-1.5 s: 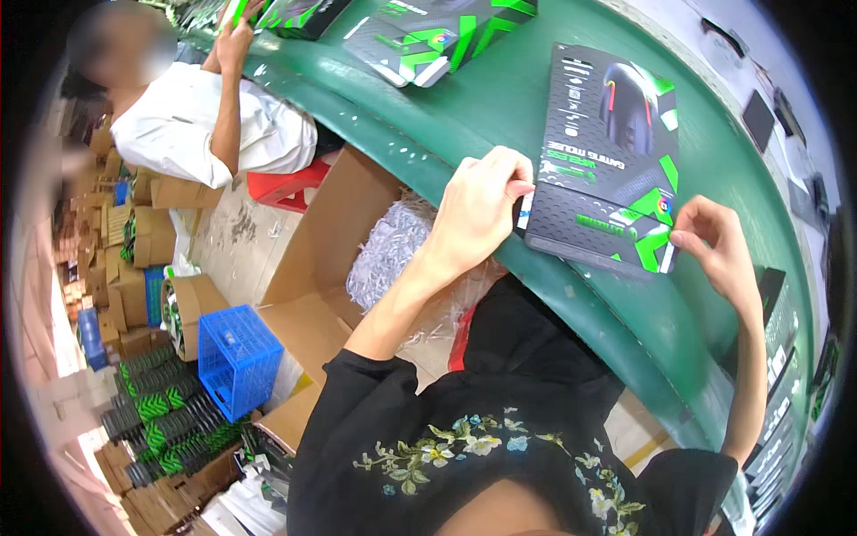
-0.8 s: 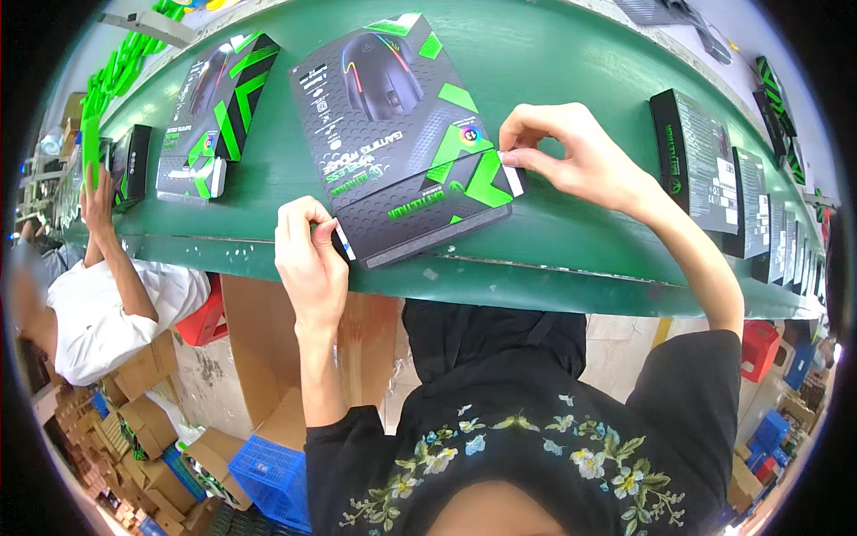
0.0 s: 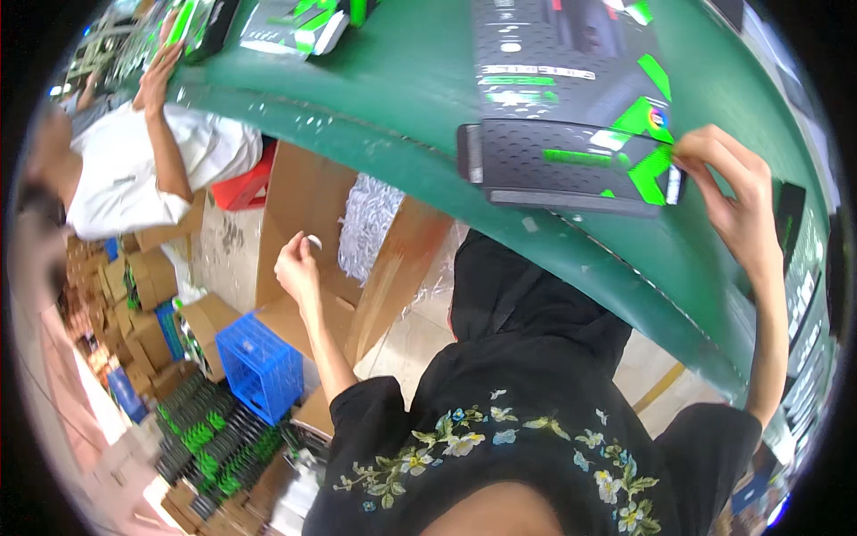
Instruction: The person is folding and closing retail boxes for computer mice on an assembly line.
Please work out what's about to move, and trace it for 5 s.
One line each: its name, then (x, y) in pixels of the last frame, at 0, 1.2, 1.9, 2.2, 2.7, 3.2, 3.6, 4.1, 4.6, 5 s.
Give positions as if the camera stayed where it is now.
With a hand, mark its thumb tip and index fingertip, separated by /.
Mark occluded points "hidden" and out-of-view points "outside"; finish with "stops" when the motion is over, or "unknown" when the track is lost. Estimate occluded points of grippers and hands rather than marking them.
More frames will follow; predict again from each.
black and green mouse box: (573, 87) (599, 95) (607, 97) (606, 97) (621, 113) (621, 113) (621, 113) (631, 120) (655, 130) (632, 136)
white tape backing strip: (674, 184) (691, 213) (692, 214) (693, 210) (715, 223) (303, 253) hidden hidden hidden hidden
left hand: (308, 238)/(304, 236) (458, 118)/(465, 104) (452, 115)/(459, 100) (447, 112)/(453, 97) (441, 112)/(441, 93) (461, 124)/(467, 110) (486, 157)/(494, 132) (539, 200)/(581, 173) (472, 130)/outside (474, 81)/outside
right hand: (688, 163)/(688, 152) (703, 197)/(707, 189) (706, 197)/(712, 191) (706, 194)/(713, 187) (727, 227)/(734, 231) (355, 277)/(337, 254) (646, 279)/(666, 274) (705, 268)/(719, 210) (794, 233)/(793, 168) (792, 234)/(782, 143)

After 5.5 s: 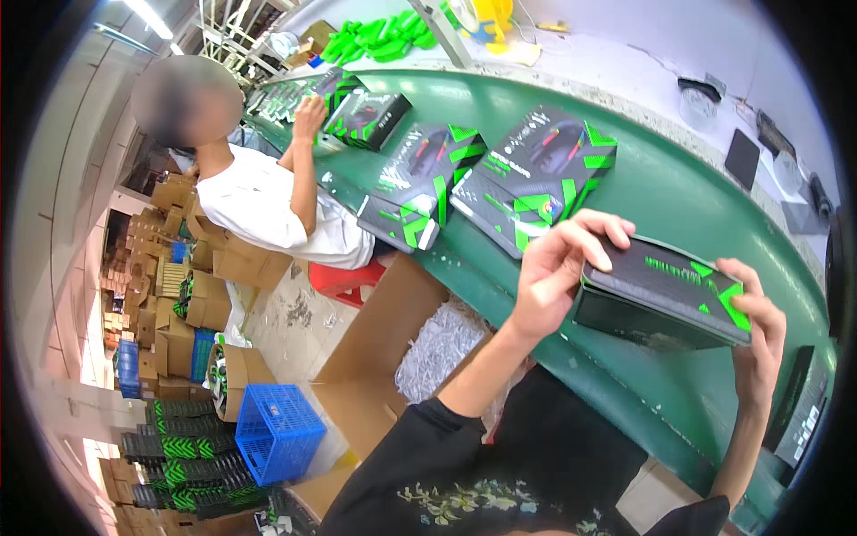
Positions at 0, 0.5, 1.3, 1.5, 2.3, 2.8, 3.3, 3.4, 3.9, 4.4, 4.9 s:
black and green mouse box: (660, 297) (674, 314) (679, 316) (682, 324) (710, 311) (767, 372) (758, 352) stops
black and green mouse box: (538, 177) (538, 177) (538, 177) (538, 177) (538, 177) (538, 177) (625, 243) (623, 257) (613, 270) (633, 282) (617, 288)
white tape backing strip: hidden hidden hidden hidden hidden hidden (516, 269) (516, 296) (520, 310) (470, 334) hidden
white tape backing strip: hidden (561, 244) (561, 244) (561, 244) (561, 244) (561, 244) (661, 297) (663, 312) (664, 328) (678, 334) (671, 333)
left hand: (594, 269)/(599, 269) (602, 332)/(607, 316) (644, 338)/(635, 269) (654, 351)/(632, 251) (663, 331)/(682, 287) (529, 197)/(525, 168) (520, 255)/(521, 233) (519, 276)/(519, 255) (521, 289)/(516, 286) (462, 315)/(453, 315) (384, 322)/(383, 318)
right hand: (750, 331)/(732, 310) (724, 388)/(737, 328) (736, 351)/(742, 309) (743, 364)/(743, 329) (781, 353)/(783, 291) (814, 294)/(819, 272) (653, 287)/(652, 281) (657, 308)/(659, 300) (658, 321)/(667, 318) (668, 322)/(667, 323) (686, 365)/(690, 355)

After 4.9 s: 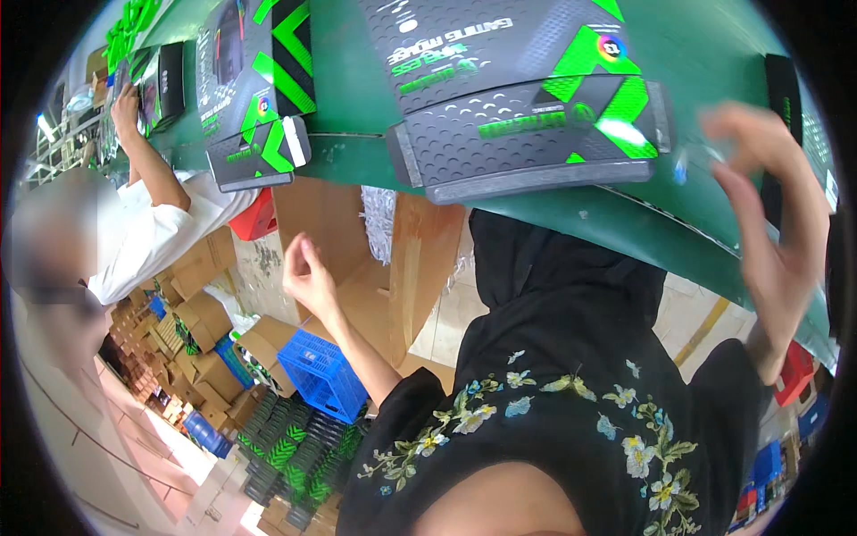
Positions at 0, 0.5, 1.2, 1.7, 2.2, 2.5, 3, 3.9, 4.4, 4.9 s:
black and green mouse box: (516, 67) (516, 67) outside (571, 108) (595, 160) (601, 148) (601, 124) (803, 153) stops
black and green mouse box: (254, 80) (254, 80) (254, 80) (254, 80) (254, 80) (254, 80) (254, 80) (412, 66) (447, 66) (463, 79)
white tape backing strip: hidden hidden hidden hidden hidden hidden hidden (345, 192) (367, 202) (364, 202)
white tape backing strip: hidden hidden hidden hidden hidden hidden hidden (544, 118) (573, 148) (616, 244)
left hand: (303, 252)/(302, 247) (351, 188)/(347, 140) (179, 109)/(153, 63) (327, 221)/(335, 218) (456, 271)/(326, 188) (423, 331)/(382, 186) (556, 225)/(356, 97) (331, 186)/(316, 159) (355, 182)/(346, 178) (348, 186)/(340, 190)
right hand: (696, 166)/(701, 152) (586, 222)/(573, 197) unknown

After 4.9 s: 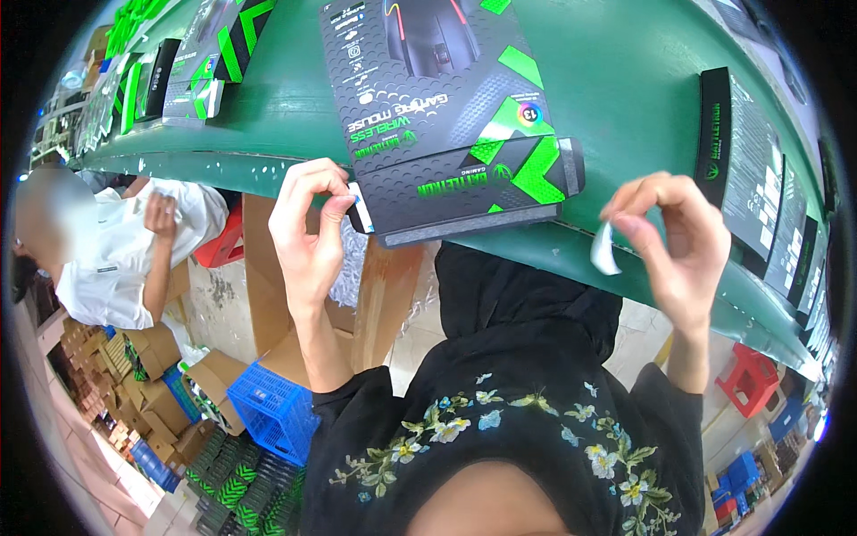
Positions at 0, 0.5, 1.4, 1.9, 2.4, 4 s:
black and green mouse box: (449, 114) (452, 111) (463, 111) (468, 115) (472, 122) (532, 142)
white tape backing strip: (360, 208) (369, 214) (372, 224) (382, 225) (387, 226) (258, 287)
left hand: (347, 190)/(339, 192) (357, 201)/(345, 182) (357, 191)/(352, 199) (370, 205)/(358, 202) (378, 206)/(363, 203) (245, 285)/(235, 275)
right hand: (607, 219)/(615, 207) (351, 307)/(339, 292) (659, 286)/(655, 241) (660, 241)/(654, 201) (650, 243)/(644, 204) (672, 237)/(667, 188)

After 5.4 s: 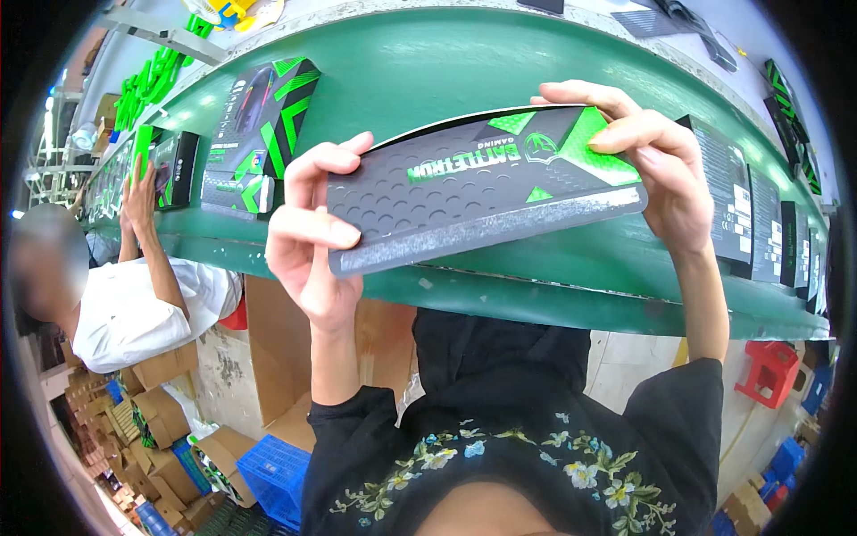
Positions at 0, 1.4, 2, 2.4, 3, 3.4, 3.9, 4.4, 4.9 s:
black and green mouse box: (482, 188) (514, 176) (664, 163) stops
black and green mouse box: (258, 131) (258, 131) (258, 131) (357, 137) (438, 165) (446, 165) (450, 168) (455, 177) (454, 182)
white tape backing strip: hidden hidden hidden hidden (372, 244) (380, 243) (384, 242) (387, 244) (392, 237)
white tape backing strip: (265, 194) (265, 194) (265, 194) (265, 194) (544, 231) (550, 237) (548, 238) (548, 238) (548, 254)
left hand: (344, 238)/(331, 236) (436, 242)/(418, 171) (216, 148)/(205, 140) (323, 178)/(291, 157) (364, 228)/(361, 222) (375, 232)/(372, 230) (378, 229)/(374, 225) (371, 229)/(366, 234) (266, 319)/(255, 308)
right hand: (645, 164)/(593, 130) (649, 185)/(618, 86) (726, 104)/(734, 82) (549, 189)/(539, 145) (545, 208)/(543, 204) (549, 213)/(555, 205) (544, 208)/(552, 205) (562, 232)/(567, 219) (530, 216)/(533, 203)

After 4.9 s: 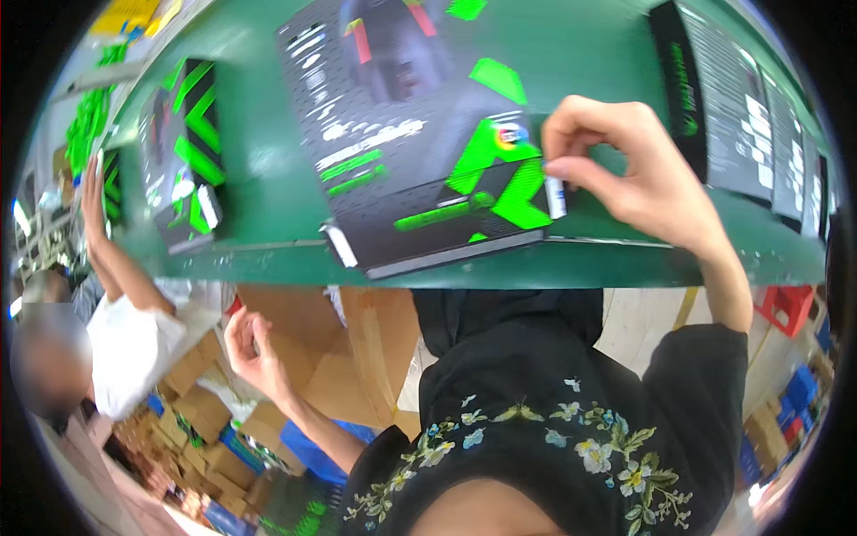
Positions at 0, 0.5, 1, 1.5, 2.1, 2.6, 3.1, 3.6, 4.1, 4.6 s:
black and green mouse box: (418, 131) (428, 139) (475, 105) (475, 105) (531, 31) (428, 114) (471, 149) (544, 116) (557, 115) (685, 101)
white tape backing strip: (341, 245) (340, 271) (289, 354) hidden hidden hidden hidden hidden hidden hidden
white tape backing strip: (554, 194) (586, 252) (307, 338) hidden hidden hidden hidden hidden hidden hidden
left hand: (257, 332)/(244, 324) (336, 244)/(327, 240) (280, 358)/(273, 356) (326, 266)/(333, 223) (218, 234)/(187, 76) (239, 256)/(169, 246) (393, 300)/(320, 280) (487, 221)/(330, 106) (438, 238)/(424, 146) (252, 181)/(226, 150)
right hand: (526, 175)/(528, 157) (636, 239)/(651, 230) (340, 352)/(318, 341) (632, 190)/(598, 126) (729, 70)/(709, 18) (700, 84)/outside (688, 208)/(680, 98) (717, 147)/(671, 46) (756, 128)/(685, 18) unknown

